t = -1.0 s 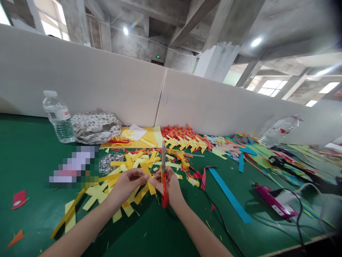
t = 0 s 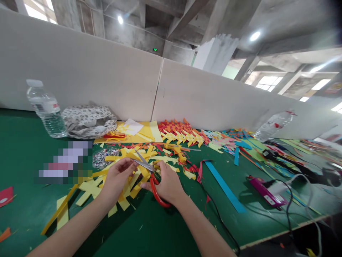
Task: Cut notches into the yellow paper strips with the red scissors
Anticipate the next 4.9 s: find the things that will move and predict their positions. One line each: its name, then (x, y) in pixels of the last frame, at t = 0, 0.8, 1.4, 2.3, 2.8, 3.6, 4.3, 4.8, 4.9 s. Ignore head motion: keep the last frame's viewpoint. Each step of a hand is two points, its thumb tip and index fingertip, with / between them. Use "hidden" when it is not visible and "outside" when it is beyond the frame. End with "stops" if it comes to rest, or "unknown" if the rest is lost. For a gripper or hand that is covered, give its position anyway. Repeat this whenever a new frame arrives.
red-handled scissors: (152, 176) (153, 175) (159, 172) (160, 170) (163, 170) (155, 173) stops
yellow paper strip: (143, 171) (141, 167) (141, 165) (141, 165) (141, 162) (143, 168) (144, 171) stops
left hand: (139, 163)/(137, 163) (139, 162)/(136, 163) (141, 164)/(138, 164) (136, 159)/(135, 160) (146, 171)/(144, 170) (138, 162)/(135, 162) (141, 164)/(138, 165) stops

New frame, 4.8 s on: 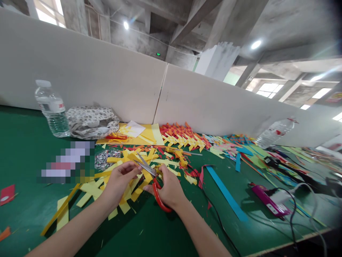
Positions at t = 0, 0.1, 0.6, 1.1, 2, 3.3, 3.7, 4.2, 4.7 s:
red-handled scissors: (156, 178) (155, 178) (155, 179) (161, 176) (159, 178) (159, 178) (159, 178) (166, 173) (166, 172)
yellow paper strip: (146, 173) (146, 173) (146, 174) (141, 168) (144, 170) (145, 176) (144, 174) (147, 164) (147, 162)
left hand: (143, 167)/(140, 168) (143, 168)/(140, 169) (143, 168)/(140, 169) (144, 169)/(141, 169) (147, 171)/(143, 173) (139, 163)/(138, 163) (138, 161)/(137, 161) (141, 163)/(139, 158) (150, 179)/(146, 170)
right hand: (148, 187)/(157, 174) (148, 187)/(157, 174) (148, 187)/(158, 176) (151, 179)/(158, 175) (148, 188)/(156, 177) (147, 189)/(155, 177) (147, 187)/(156, 176) (151, 182)/(160, 171) (150, 179)/(161, 170)

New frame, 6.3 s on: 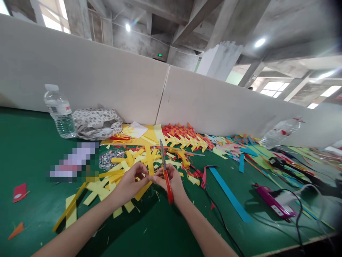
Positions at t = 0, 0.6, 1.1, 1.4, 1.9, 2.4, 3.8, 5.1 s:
red-handled scissors: (166, 173) (163, 178) (159, 179) (157, 179) (156, 179) (156, 179) (160, 178) (168, 173)
yellow paper strip: (150, 161) (147, 168) (145, 168) (148, 174) (148, 175) (148, 175) (148, 173) (152, 182)
left hand: (150, 176)/(147, 174) (146, 167)/(144, 164) (143, 164)/(141, 162) (144, 165)/(142, 164) (145, 166)/(143, 166) (145, 166)/(143, 166) (144, 165)/(141, 165) (152, 177)/(151, 177)
right hand: (152, 180)/(162, 172) (150, 186)/(159, 176) unknown

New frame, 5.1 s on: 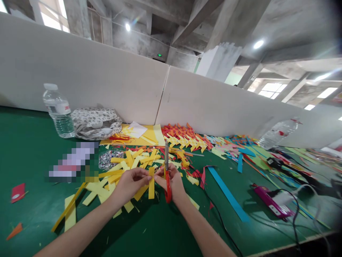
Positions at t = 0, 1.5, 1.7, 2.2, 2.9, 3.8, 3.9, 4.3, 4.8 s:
red-handled scissors: (167, 173) (162, 176) (167, 175) (168, 174) (164, 178) (156, 181) (156, 181) (157, 180) (162, 179)
yellow paper strip: (152, 183) (146, 170) (152, 164) (153, 164) (146, 168) (147, 174) (147, 174) (146, 170) (147, 174)
left hand: (152, 178)/(150, 178) (144, 165)/(143, 164) (151, 173)/(149, 166) (154, 178)/(145, 173) (146, 168)/(142, 163) (144, 167)/(140, 163) (144, 167)/(140, 164) (144, 166)/(139, 164) (147, 169)/(144, 169)
right hand: (154, 178)/(163, 171) (149, 183)/(159, 174) (152, 180)/(161, 172) (153, 179)/(163, 171) (151, 184)/(159, 176) (150, 186)/(160, 173) (150, 186)/(160, 175) (150, 184)/(161, 178) (149, 185)/(158, 177)

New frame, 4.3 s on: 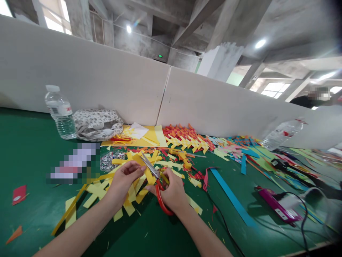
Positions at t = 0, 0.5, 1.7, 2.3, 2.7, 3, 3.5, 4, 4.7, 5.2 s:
red-handled scissors: (158, 182) (163, 180) (176, 172) (176, 171) (173, 172) (168, 176) (172, 173) (169, 175) (170, 176) (166, 178)
yellow paper strip: (148, 172) (148, 176) (156, 172) (155, 171) (150, 169) (149, 173) (152, 166) (145, 169) (147, 170) (149, 178)
left hand: (145, 167)/(140, 165) (148, 171)/(145, 170) (150, 173)/(146, 176) (146, 168)/(145, 171) (140, 162)/(139, 162) (143, 164)/(143, 165) (142, 163)/(151, 169) (149, 172)/(147, 175) (146, 169)/(143, 167) (146, 168)/(144, 168)
right hand: (151, 186)/(163, 180) (151, 187)/(159, 179) (161, 173)/(169, 169) (162, 172)/(170, 169) (159, 176)/(169, 171) (154, 185)/(163, 175) (157, 177)/(167, 172) (155, 181)/(164, 175) (155, 182)/(165, 174) (152, 186)/(163, 177)

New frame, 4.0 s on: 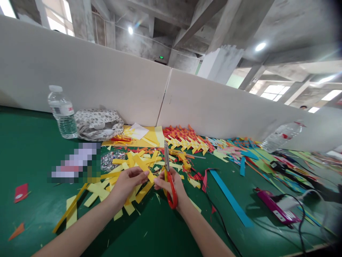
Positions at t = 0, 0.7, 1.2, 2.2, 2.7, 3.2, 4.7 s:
red-handled scissors: (169, 176) (169, 176) (166, 178) (157, 183) (157, 183) (161, 181) (173, 174)
yellow paper strip: (145, 168) (147, 170) (149, 178) (149, 178) (149, 178) (150, 181) (154, 164)
left hand: (150, 172)/(148, 175) (147, 169)/(143, 167) (147, 168)/(144, 168) (146, 168)/(145, 167) (146, 168)/(144, 168) (146, 168)/(144, 169) (151, 172)/(148, 167)
right hand: (155, 181)/(164, 175) (155, 182)/(165, 175) (152, 186)/(163, 177) (151, 189)/(160, 175) (151, 189)/(160, 178) (153, 186)/(164, 181) (157, 179)/(165, 171)

